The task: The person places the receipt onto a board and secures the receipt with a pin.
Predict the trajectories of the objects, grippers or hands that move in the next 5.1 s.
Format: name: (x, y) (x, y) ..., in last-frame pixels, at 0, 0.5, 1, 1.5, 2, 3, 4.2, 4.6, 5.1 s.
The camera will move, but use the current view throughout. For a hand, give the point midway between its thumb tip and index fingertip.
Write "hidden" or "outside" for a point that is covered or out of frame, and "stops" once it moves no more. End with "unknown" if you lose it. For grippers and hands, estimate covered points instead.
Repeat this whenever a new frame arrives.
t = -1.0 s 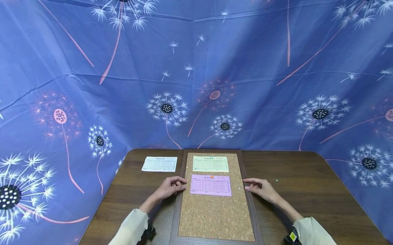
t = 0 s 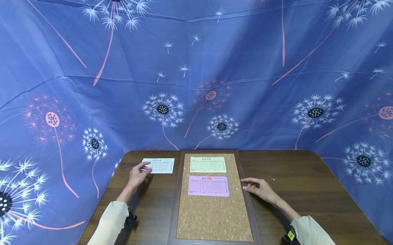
white paper receipt: (157, 165) (157, 166) (160, 166) (161, 170) (161, 171) (159, 173) (162, 167) (171, 169) (181, 176)
left hand: (153, 168) (146, 165) (149, 168) (150, 172) (150, 171) (146, 175) (149, 173) (156, 175) (166, 178)

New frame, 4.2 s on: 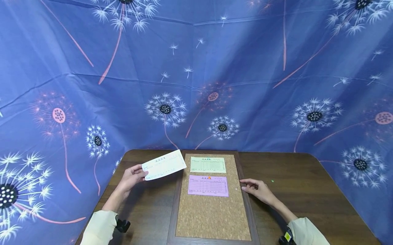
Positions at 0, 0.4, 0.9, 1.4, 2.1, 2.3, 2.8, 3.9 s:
white paper receipt: (164, 165) (172, 168) (182, 174) (191, 177) (200, 184) (202, 186) (204, 189) (206, 201)
left hand: (150, 172) (157, 173) (167, 177) (175, 179) (185, 184) (186, 185) (189, 186) (190, 197)
right hand: (246, 187) (246, 187) (247, 187) (247, 186) (240, 182) (233, 182) (227, 189) (230, 198)

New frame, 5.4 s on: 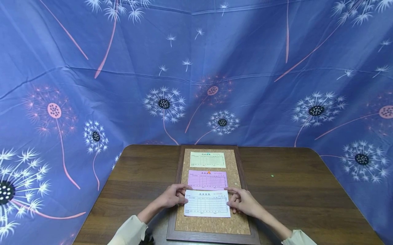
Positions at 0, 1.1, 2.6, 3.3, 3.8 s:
right hand: (230, 198) (233, 196) (272, 174) (273, 177) (278, 178)

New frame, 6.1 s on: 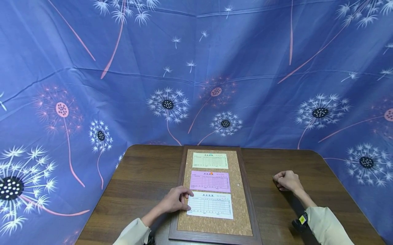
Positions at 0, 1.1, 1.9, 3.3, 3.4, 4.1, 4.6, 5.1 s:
small green push pin: hidden hidden hidden (235, 184) (232, 186) (214, 192) (210, 193) (211, 193)
right hand: (280, 181) (263, 180) (259, 188) (241, 188) (238, 190) (219, 196) (215, 196) (215, 196)

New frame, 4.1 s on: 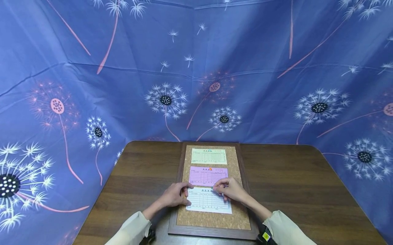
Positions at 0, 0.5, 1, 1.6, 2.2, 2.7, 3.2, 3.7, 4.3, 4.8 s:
small green push pin: (212, 188) (209, 189) (209, 189) (211, 188) (211, 188) (209, 187) (207, 188) stops
right hand: (218, 192) (214, 192) (214, 192) (215, 191) (215, 190) (213, 190) (211, 190) stops

